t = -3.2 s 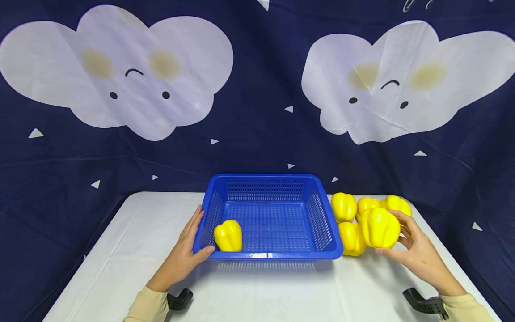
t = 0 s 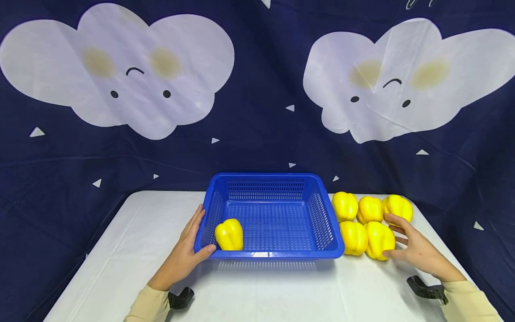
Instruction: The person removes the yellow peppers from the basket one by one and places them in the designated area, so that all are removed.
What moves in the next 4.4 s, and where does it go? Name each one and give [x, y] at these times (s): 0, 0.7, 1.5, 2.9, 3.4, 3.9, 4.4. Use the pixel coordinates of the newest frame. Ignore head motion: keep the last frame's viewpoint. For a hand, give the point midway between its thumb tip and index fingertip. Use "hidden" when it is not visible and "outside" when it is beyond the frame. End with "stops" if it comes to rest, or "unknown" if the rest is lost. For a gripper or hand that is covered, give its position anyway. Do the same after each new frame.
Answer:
right hand: [384, 234] [356, 214] [306, 205] [243, 215] [234, 226] [228, 234] [232, 238]

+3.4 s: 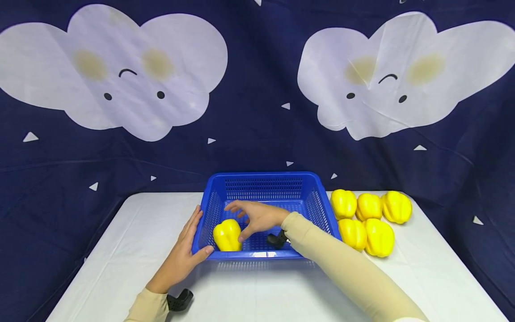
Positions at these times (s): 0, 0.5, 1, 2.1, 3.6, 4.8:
yellow bell pepper: [228, 235] [227, 235] [227, 236] [233, 223] [274, 209] [332, 215]
right hand: [231, 226] [226, 234] [230, 238] [235, 226] [275, 209] [334, 215]

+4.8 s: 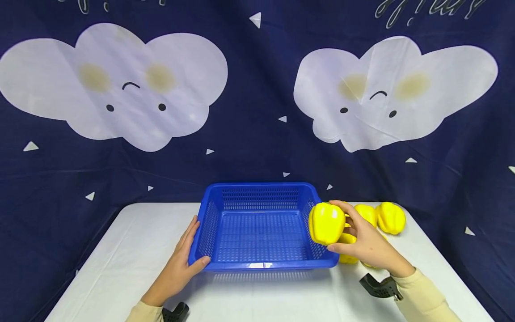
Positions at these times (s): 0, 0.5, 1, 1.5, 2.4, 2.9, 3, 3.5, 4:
yellow bell pepper: [327, 224] [349, 229] [369, 235] [384, 240] [405, 242] [409, 244] [410, 244] [407, 248] [406, 249]
right hand: [329, 224] [353, 230] [372, 236] [389, 240] [412, 243] [416, 245] [417, 246] [414, 250] [413, 249]

